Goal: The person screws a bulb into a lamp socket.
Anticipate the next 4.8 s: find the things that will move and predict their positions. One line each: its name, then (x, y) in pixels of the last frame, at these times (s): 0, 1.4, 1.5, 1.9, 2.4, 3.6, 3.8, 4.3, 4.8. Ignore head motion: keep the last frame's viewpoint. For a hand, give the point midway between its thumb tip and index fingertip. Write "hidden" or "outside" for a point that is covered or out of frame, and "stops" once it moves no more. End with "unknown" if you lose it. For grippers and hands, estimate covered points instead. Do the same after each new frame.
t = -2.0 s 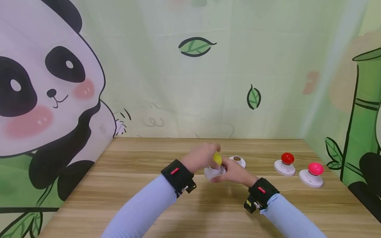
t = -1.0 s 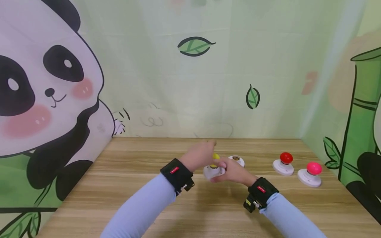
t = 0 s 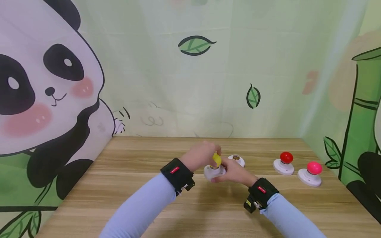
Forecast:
left hand: (213, 158) (214, 156) (215, 153) (213, 157) (213, 158) (214, 159) (215, 158) (214, 153) (169, 132)

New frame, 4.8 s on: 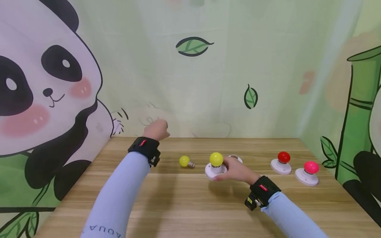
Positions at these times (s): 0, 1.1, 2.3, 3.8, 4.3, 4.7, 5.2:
yellow light bulb: (216, 159) (264, 143) (271, 168) stops
white round lamp socket: (215, 171) (258, 151) (268, 177) hidden (270, 178) stops
left hand: (168, 132) (155, 158) (156, 158) (165, 160) (169, 164) (171, 167) (173, 166)
right hand: (208, 167) (249, 150) (260, 166) (229, 152) (224, 159) stops

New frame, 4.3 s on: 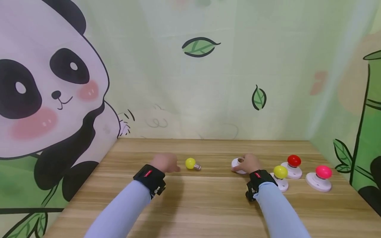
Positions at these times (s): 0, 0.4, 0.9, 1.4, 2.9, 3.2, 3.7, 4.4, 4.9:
yellow light bulb: (192, 164) (192, 164) (192, 164) (192, 164) (192, 164) (192, 164) (192, 159) (223, 154) (221, 158)
white round lamp socket: (238, 165) (238, 165) (238, 164) (238, 165) (225, 168) (223, 169) (221, 169) (217, 171) (217, 172)
left hand: (175, 166) (177, 170) (179, 169) (177, 169) (187, 151) (194, 151) (191, 157) (221, 151) (219, 156)
right hand: (231, 161) (232, 162) (232, 163) (232, 162) (218, 165) (216, 166) (214, 166) (210, 165) (210, 167)

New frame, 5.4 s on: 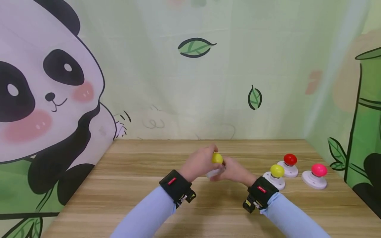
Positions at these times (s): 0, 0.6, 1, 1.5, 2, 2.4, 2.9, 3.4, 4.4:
left hand: (215, 157) (214, 152) (215, 157) (214, 155) (214, 150) (213, 155) (214, 156) (214, 148) (214, 151)

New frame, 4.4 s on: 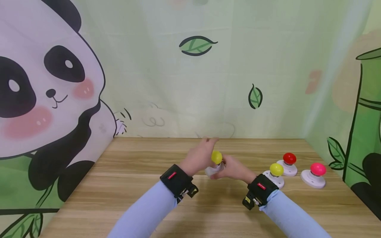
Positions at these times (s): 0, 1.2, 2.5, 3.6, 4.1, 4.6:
left hand: (215, 149) (216, 154) (214, 152) (214, 150) (214, 153) (216, 157)

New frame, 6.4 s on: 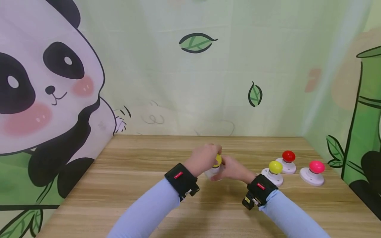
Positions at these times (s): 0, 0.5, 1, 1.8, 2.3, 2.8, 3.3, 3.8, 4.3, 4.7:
left hand: (214, 156) (215, 148) (213, 153) (215, 155) (214, 157) (215, 157) (215, 152) (212, 154) (215, 158) (215, 149)

